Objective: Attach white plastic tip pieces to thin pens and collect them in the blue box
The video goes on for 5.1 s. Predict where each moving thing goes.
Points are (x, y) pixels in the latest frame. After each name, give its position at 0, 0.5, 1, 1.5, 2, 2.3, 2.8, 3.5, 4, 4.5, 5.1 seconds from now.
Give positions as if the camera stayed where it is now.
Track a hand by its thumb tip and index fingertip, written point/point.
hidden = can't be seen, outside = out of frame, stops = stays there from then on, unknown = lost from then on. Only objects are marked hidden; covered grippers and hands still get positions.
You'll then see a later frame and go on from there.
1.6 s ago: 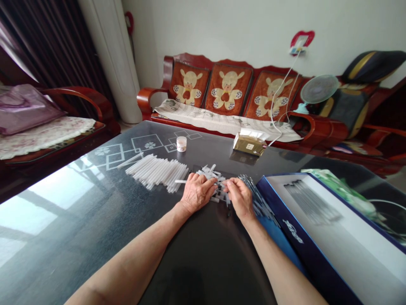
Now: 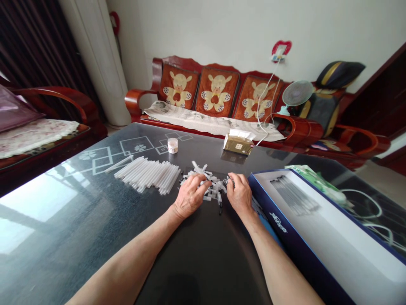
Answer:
translucent white pen barrel: (195, 183) (211, 189) (202, 184) (203, 185) (205, 188) (205, 186) (205, 186) (195, 179) (193, 178) (151, 162) (137, 166)
left hand: (203, 186)/(212, 184) (211, 195)/(220, 193) (207, 186)/(207, 182) (209, 187)/(207, 188) (215, 186)/(212, 194) (210, 186)/(210, 186) (210, 186)/(209, 189) (203, 177)/(203, 182) (198, 178)/(198, 176) (159, 159)/(159, 163) (156, 161)/(157, 165)
right hand: (230, 180)/(227, 175) (233, 171)/(232, 174) (216, 178)/(218, 179) (217, 179)/(217, 179) (220, 178)/(218, 177) (222, 174)/(217, 176) (220, 177)/(217, 179) (223, 177)/(220, 174) (203, 195)/(201, 191) (201, 195)/(198, 194) (212, 186)/(209, 183)

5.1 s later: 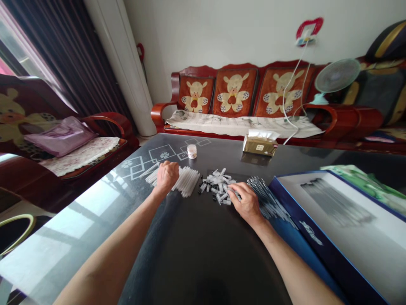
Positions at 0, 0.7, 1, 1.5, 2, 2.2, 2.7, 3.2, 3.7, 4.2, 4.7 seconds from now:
translucent white pen barrel: hidden hidden hidden hidden hidden hidden hidden hidden hidden (311, 206) (312, 190)
blue box with white interior: (351, 234) (351, 234) (351, 234) (351, 234) (351, 234) (351, 234) (351, 234) (351, 234) (376, 258) (370, 252) (370, 252)
left hand: (177, 167)/(179, 171) (218, 189)/(216, 180) (218, 186)/(216, 180) (215, 184)/(215, 179) (215, 184)/(214, 180) (216, 184)/(214, 180) (216, 184)/(214, 182) (216, 184)/(214, 183) (215, 184)/(215, 183) (214, 184)/(214, 183) (213, 183)/(216, 180)
right hand: (230, 191)/(227, 188) (223, 196)/(223, 185) (221, 190)/(220, 182) (222, 187)/(221, 181) (280, 170)/(274, 166) (310, 189)/(319, 182) (308, 196)/(328, 188) (307, 201)/(322, 195) (303, 213)/(309, 201) (307, 205)/(309, 204) (301, 178)/(306, 173)

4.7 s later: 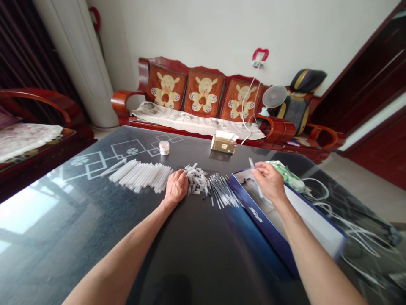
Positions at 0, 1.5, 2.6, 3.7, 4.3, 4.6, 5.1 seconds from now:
translucent white pen barrel: (256, 177) (182, 188) stops
left hand: (186, 177)/(188, 174) (196, 188)/(196, 185) stops
right hand: (250, 169)/(253, 165) (201, 188)/(200, 185) stops

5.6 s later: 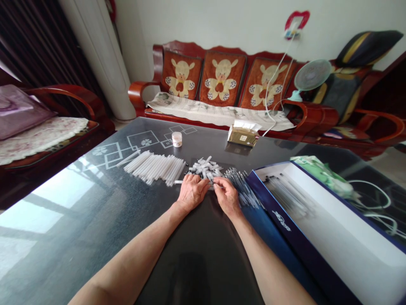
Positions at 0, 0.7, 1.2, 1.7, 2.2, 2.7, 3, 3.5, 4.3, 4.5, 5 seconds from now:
translucent white pen barrel: (193, 182) (190, 183) (191, 183) (186, 182) (184, 181) (183, 180) (181, 180) (180, 178) (188, 180) (190, 179) (190, 170)
thin pen ink refill: hidden (210, 183) (210, 182) (216, 181) (228, 182) hidden hidden hidden hidden hidden hidden
small black pen tip: hidden (223, 186) (220, 191) (208, 213) (208, 213) (208, 213) hidden hidden hidden hidden hidden
left hand: (210, 184)/(208, 182) (207, 182)/(205, 180) (208, 184)/(210, 180) (207, 182)/(206, 182) (206, 181)/(206, 177) (201, 177)/(201, 171) (196, 174)/(197, 169) (196, 174)/(197, 170) (205, 181)/(204, 176) (206, 183)/(208, 173) (190, 167)/(193, 165)
right hand: (216, 184)/(214, 182) (219, 183)/(217, 180) (215, 186)/(212, 182) (228, 182)/(231, 171) (226, 184)/(222, 182) (214, 201)/(211, 192) (200, 200)/(194, 190) (200, 183)/(194, 174) (207, 175)/(204, 175) (206, 178)/(207, 177) (200, 184)/(200, 183)

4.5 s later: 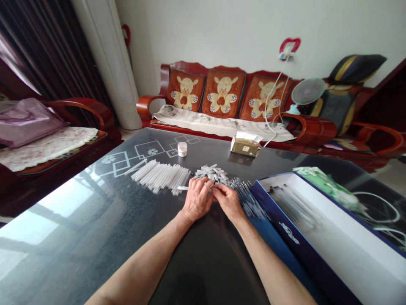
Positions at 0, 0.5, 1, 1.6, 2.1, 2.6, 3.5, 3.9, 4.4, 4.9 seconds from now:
translucent white pen barrel: (196, 188) (196, 179) (204, 187) (208, 188) (205, 189) (207, 189) (176, 169) (140, 167) hidden hidden
left hand: (212, 192)/(214, 182) (197, 176)/(199, 174) (211, 189)/(210, 185) (217, 187)/(213, 196) (210, 189)/(208, 190) (215, 189)/(214, 195) (182, 167)/(182, 168) (152, 164)/(152, 166) (191, 176)/(193, 174) (197, 181)/(199, 180)
right hand: (213, 187)/(212, 186) (207, 193)/(206, 192) (217, 182)/(216, 183) (220, 182)/(216, 180) (219, 181)/(217, 183) (221, 181)/(219, 184) (206, 195)/(202, 190) (204, 195)/(202, 192) (205, 196)/(200, 194) (211, 174)/(209, 172)

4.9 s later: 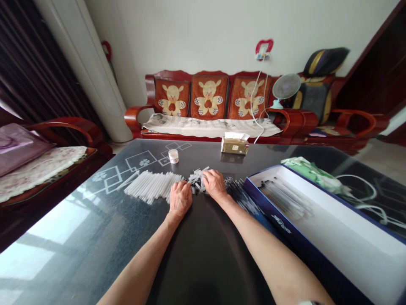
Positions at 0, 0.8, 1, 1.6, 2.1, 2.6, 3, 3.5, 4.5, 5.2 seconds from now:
translucent white pen barrel: hidden hidden hidden (268, 187) (219, 195) (194, 196) (189, 195) stops
left hand: (189, 186)/(192, 184) (189, 187)/(191, 186) (189, 187)/(191, 186) (189, 189)/(191, 189) (190, 187)/(192, 184) (207, 193)/(207, 189) (204, 192)/(205, 190) stops
right hand: (203, 177)/(201, 175) (263, 183)/(259, 185) (262, 189)/(262, 191) (264, 179)/(264, 180) (226, 176)/(227, 171) (209, 188)/(210, 188) stops

